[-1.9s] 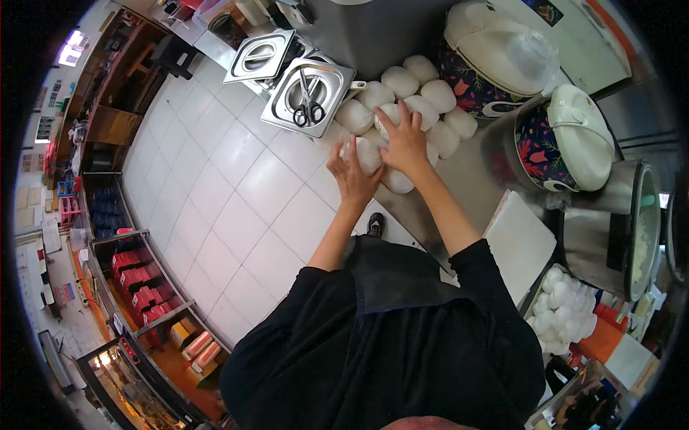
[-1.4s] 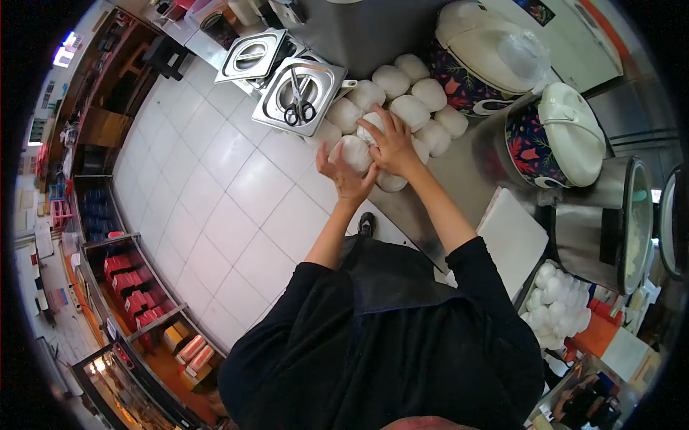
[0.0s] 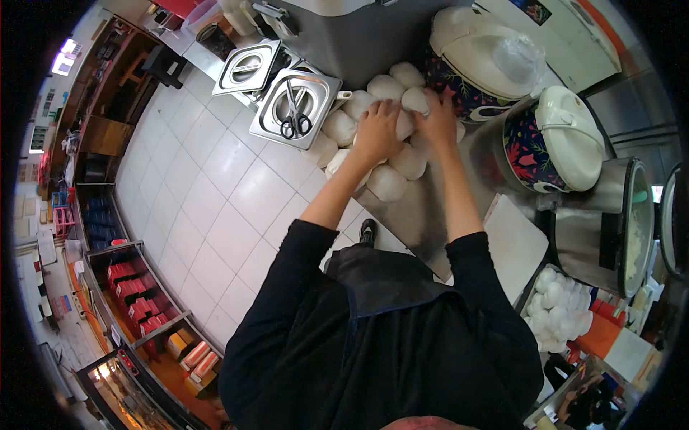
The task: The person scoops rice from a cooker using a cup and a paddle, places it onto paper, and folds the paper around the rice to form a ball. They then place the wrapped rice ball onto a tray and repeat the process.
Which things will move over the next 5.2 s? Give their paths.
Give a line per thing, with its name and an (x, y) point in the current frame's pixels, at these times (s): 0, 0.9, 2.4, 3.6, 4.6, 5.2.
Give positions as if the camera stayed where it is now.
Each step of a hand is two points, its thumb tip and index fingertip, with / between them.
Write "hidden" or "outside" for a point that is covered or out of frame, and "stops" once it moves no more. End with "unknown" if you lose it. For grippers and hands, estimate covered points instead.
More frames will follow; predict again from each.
paper-wrapped rice ball: hidden (384, 156) (367, 145) (365, 139) (369, 140) (382, 133)
left hand: (399, 140)/(399, 101) (405, 129)/(388, 103) (363, 177)/(329, 160) (338, 160)/(301, 151) (338, 170)/(297, 164) (392, 146)/(379, 112)
right hand: (418, 106)/(431, 86) (409, 126)/(414, 109) (383, 153)/(364, 129) (372, 157)/(350, 127) (399, 140)/(369, 115) (400, 128)/(384, 108)

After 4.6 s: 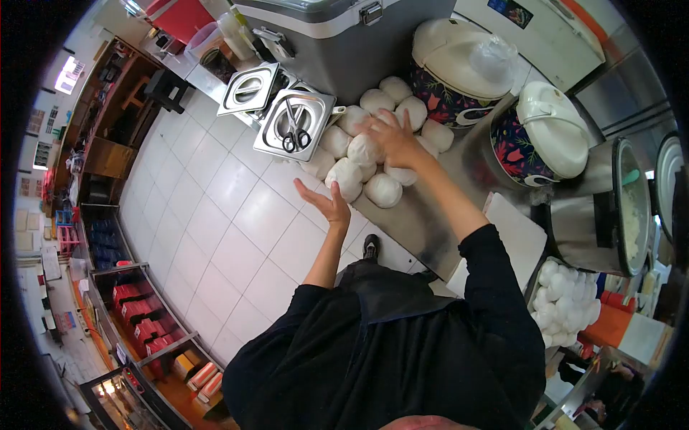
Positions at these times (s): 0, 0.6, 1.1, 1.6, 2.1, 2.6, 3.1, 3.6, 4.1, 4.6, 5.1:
teal measuring scoop: (631, 177) (631, 177) (631, 177) (611, 195) (661, 213) (641, 220) (625, 217) (617, 236) (603, 219) (651, 217) (651, 210)
white rice paddle: hidden hidden hidden (631, 217) (593, 200) (664, 181) (575, 160) (524, 171) (550, 160) (653, 211) (655, 219)
portion of cooked rice: hidden hidden hidden hidden hidden hidden hidden (612, 239) (630, 224) (646, 209) (650, 194)
left hand: (337, 178)/(299, 175) (386, 154)/(371, 124) (484, 175)/(475, 139) (632, 209)/(629, 202) (586, 204)/(582, 194) (658, 184)/(651, 182) (566, 183)/(560, 180) (521, 201)/(511, 186) (544, 194)/(538, 192) (649, 210)/(640, 219) (648, 220)/(643, 222)
right hand: (392, 148)/(362, 126) (392, 137)/(375, 119) (566, 205)/(582, 177) (623, 188)/(622, 185) (665, 227)/(667, 221) (642, 233)/(643, 231) (629, 221)/(630, 220) (624, 243)/(625, 242) (614, 224)/(613, 226) (647, 232)/(641, 237) (648, 226)/(644, 228)

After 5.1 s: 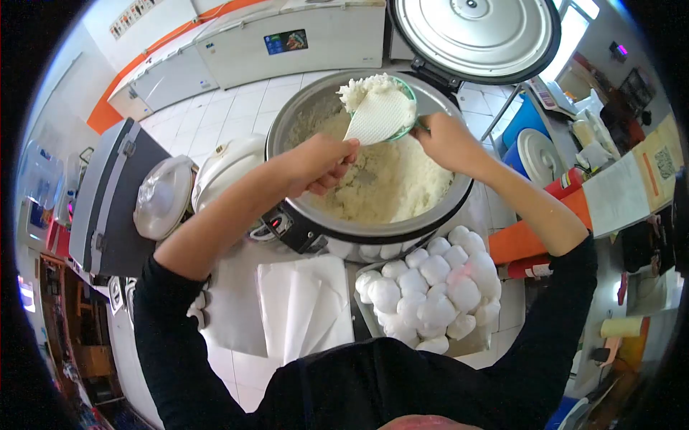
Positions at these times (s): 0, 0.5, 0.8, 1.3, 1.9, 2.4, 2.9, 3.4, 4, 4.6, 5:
teal measuring scoop: (392, 107) (388, 93) (404, 83) (443, 121) (481, 228) (371, 323) (293, 323) (347, 255) hidden hidden hidden
white rice paddle: (376, 118) (374, 108) (343, 113) (395, 129) hidden hidden hidden hidden hidden hidden hidden
portion of cooked rice: (371, 95) (376, 84) (404, 82) hidden hidden (378, 315) (331, 318) (298, 318) stops
left hand: (360, 141)/(345, 160) (368, 122)/(369, 140) (338, 126)/(341, 141) (352, 124)/(345, 142) (329, 306)/(318, 281) (291, 329)/(278, 302) (275, 321)/(258, 306) (290, 362)/(291, 350) (284, 350)/(284, 346) (303, 356)/(304, 341) (306, 345)/(306, 326)
right hand: (412, 128)/(421, 134) (411, 113)/(418, 114) (426, 109)/(432, 117) (431, 107)/(432, 112) (501, 267)/(486, 276) (371, 353)/(370, 337) (313, 335)/(310, 317) (337, 237)/(350, 198) (316, 351)/(315, 345) (317, 313)/(320, 307) (317, 286)/(316, 270)

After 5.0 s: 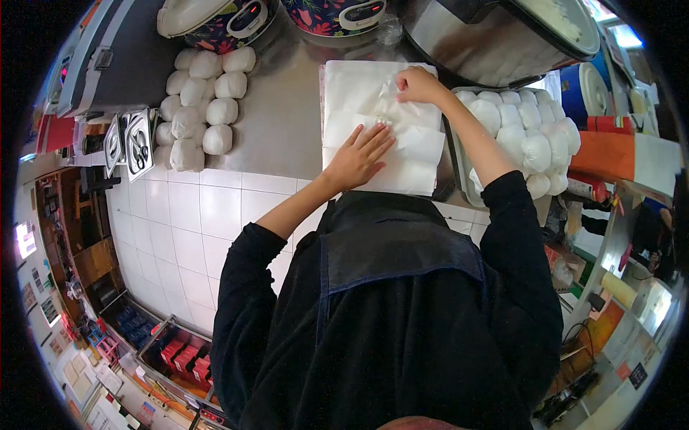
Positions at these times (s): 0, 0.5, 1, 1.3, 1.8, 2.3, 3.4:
white wrapping paper sheet: (382, 118) (375, 130) (380, 130) (380, 127) (380, 137) (375, 131) (366, 124)
left hand: (383, 162)/(392, 134) (368, 138)/(374, 116) (350, 137)/(362, 129) (360, 122)/(362, 105) (353, 136)/(359, 130) (363, 134)/(357, 129) (355, 124)/(349, 106)
right hand: (400, 96)/(400, 79) (390, 124)/(387, 120) (406, 150)/(405, 135) (400, 124)/(403, 111) (405, 140)/(407, 134) (393, 134)/(395, 136) (364, 137)/(368, 110)

